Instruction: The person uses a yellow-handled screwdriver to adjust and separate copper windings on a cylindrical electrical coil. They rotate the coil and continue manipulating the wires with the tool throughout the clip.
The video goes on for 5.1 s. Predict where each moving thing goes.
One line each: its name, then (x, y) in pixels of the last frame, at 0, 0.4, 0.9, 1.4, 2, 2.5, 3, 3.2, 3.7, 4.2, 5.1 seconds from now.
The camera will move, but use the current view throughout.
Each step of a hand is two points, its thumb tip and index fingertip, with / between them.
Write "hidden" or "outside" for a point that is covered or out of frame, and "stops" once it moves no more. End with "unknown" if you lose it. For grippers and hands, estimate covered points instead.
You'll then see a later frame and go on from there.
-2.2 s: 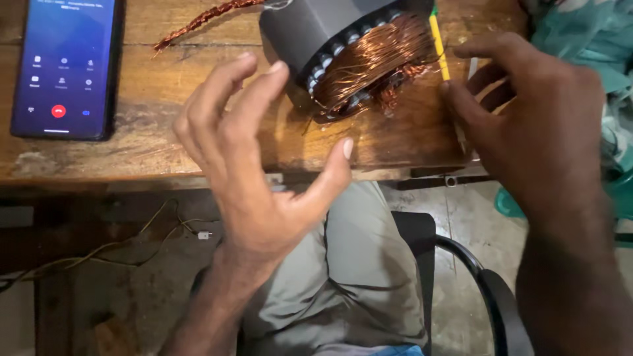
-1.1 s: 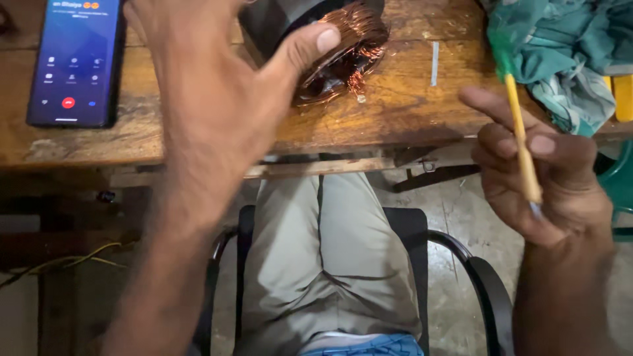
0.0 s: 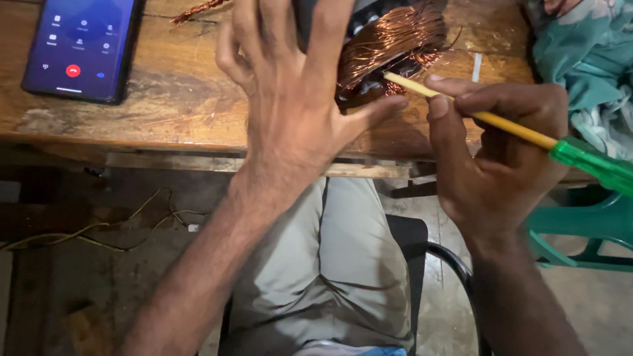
yellow and green screwdriver: (534, 136) (535, 136) (551, 96) (562, 93) (554, 91) (552, 85) (601, 136) (563, 135) (558, 123) (532, 150) (554, 99)
cylindrical copper-wound stator coil: (371, 35) (376, 43) (372, 37) (371, 31) (370, 33) (368, 30) (369, 32) (369, 31) (373, 24) (368, 28) (372, 16)
left hand: (388, 117)/outside (392, 116)/outside (365, 91)/outside (372, 84)/outside (369, 86)/outside (370, 81)/outside (367, 79)/outside (365, 81)/outside (373, 80)/outside (377, 84)/outside (380, 90)/outside
right hand: (442, 101)/(476, 100) (446, 103)/(485, 106) (471, 78)/(500, 80) (485, 72)/(513, 71) (461, 76)/(488, 76) (473, 69)/(495, 70) (518, 96)/(562, 96) (476, 98)/(512, 100) (479, 106)/(519, 96) (450, 103)/(489, 101) (463, 77)/(490, 66)

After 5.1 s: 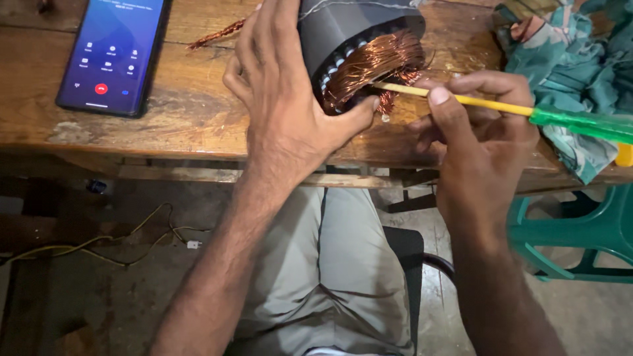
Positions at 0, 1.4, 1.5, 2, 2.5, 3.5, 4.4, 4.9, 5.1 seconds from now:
yellow and green screwdriver: (519, 111) (517, 106) (523, 111) (521, 110) (543, 116) (596, 175) (529, 295) stops
cylindrical copper-wound stator coil: (360, 44) (360, 42) (360, 43) (359, 40) (358, 40) (356, 44) (352, 39) (349, 37) (348, 35)
left hand: (371, 107)/outside (370, 107)/outside (370, 107)/outside (368, 107)/outside (367, 107)/outside (346, 123)/(323, 68) (349, 102)/(358, 97) (351, 106)/(360, 91) (357, 97)/(361, 98)
right hand: (441, 94)/(464, 85) (434, 91)/(452, 85) (441, 97)/(460, 88) (440, 98)/(456, 88) (458, 92)/(473, 89) (522, 131)/(546, 120) (477, 255)/(495, 245) (475, 256)/(496, 246) (471, 255)/(490, 245)

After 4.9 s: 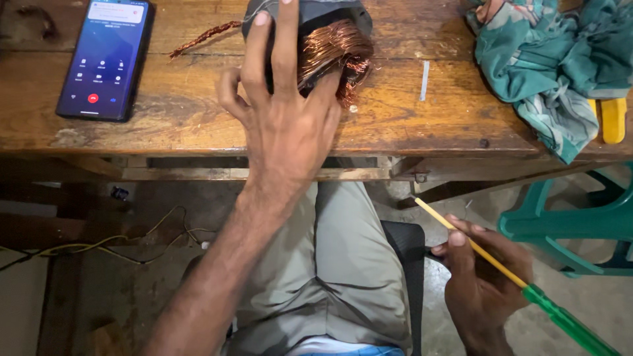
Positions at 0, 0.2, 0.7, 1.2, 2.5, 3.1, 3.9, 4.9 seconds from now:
yellow and green screwdriver: (512, 277) (509, 276) (508, 267) (399, 162) (386, 135) (372, 141) (460, 147) (468, 76)
left hand: (322, 99)/(328, 84) (327, 91)/(331, 91) (303, 98)/(310, 94) (309, 91)/(308, 85) (318, 85)/(313, 78) (313, 87)/(308, 85) (322, 111)/(324, 103) (334, 111)/(320, 95)
right hand: (458, 240)/(478, 229) (454, 239)/(472, 228) (445, 216)/(453, 215) (359, 125)/(375, 125) (352, 110)/(357, 111) (341, 110)/(341, 106) (397, 111)/(431, 109) (403, 67)/(433, 66)

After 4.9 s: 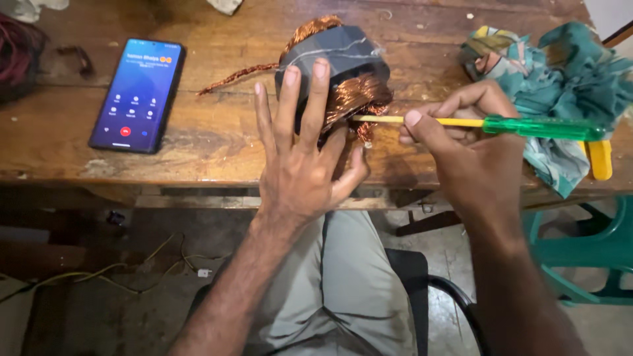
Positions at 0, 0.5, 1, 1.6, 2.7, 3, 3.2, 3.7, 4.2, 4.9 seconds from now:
yellow and green screwdriver: (477, 123) (474, 119) (497, 143) (472, 145) (596, 274) (580, 258) (560, 235) (571, 220) (570, 244) (592, 289)
cylindrical copper-wound stator coil: (333, 74) (334, 73) (333, 74) (337, 79) (328, 82) (352, 74) (361, 68) (369, 77) (364, 72) (359, 73)
left hand: (351, 148)/(338, 133) (355, 149)/(341, 124) (343, 148)/(336, 123) (341, 149)/(341, 118) (322, 137)/(279, 63) (375, 163)/(304, 100) (440, 196)/(350, 128) (452, 190)/(442, 155) (370, 104)/(347, 93) (354, 123)/(351, 117)
right hand: (417, 113)/(444, 113) (428, 107)/(446, 109) (444, 120)/(468, 122) (414, 128)/(441, 127) (537, 247)/(551, 255) (538, 245)/(536, 241) (557, 249)/(556, 237) (591, 244)/(585, 235) (572, 268)/(566, 267) (547, 260)/(571, 262)

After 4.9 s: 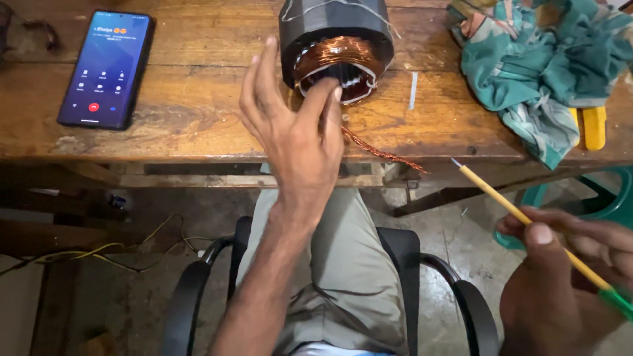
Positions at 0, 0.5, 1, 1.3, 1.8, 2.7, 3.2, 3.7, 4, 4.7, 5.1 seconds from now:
yellow and green screwdriver: (579, 264) (537, 266) (536, 266) (526, 230) (450, 171) (458, 174) (445, 172) (444, 171) (449, 189) (441, 164) (444, 172)
left hand: (337, 98)/(334, 91) (325, 118)/(326, 105) (323, 124)/(320, 111) (326, 135)/(324, 124) (346, 143)/(324, 116) (343, 145)/(330, 112) (342, 141)/(331, 105) stops
right hand: (535, 236)/(559, 238) (495, 225)/(522, 230) (493, 227)/(517, 231) (481, 189)/(513, 191) (419, 139)/(432, 136) (435, 148)/(442, 150) (437, 150)/(444, 146) (436, 148)/(441, 140) (430, 153)/(443, 149) (429, 139)/(428, 126) (430, 142)/(434, 129)

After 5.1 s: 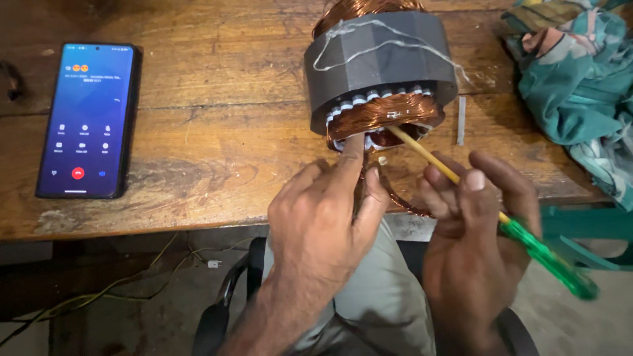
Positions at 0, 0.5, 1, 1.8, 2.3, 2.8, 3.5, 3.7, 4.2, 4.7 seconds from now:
yellow and green screwdriver: (494, 211) (487, 200) (475, 172) (469, 175) (474, 176) (478, 196) (595, 214) (618, 217) (615, 232) (618, 220)
left hand: (374, 177)/(357, 133) (373, 173)/(356, 124) (376, 160)/(358, 110) (374, 161)/(356, 105) (371, 162)/(357, 108) (368, 164)/(351, 114) (357, 119)/(349, 109) (362, 126)/(358, 111) (393, 172)/(363, 176) (407, 245)/(369, 255)
right hand: (479, 177)/(479, 156) (470, 169)/(475, 148) (463, 149)/(462, 133) (468, 158)/(461, 139) (465, 159)/(459, 146) (470, 177)/(459, 165) (619, 228)/(613, 215) outside outside/(625, 229) outside

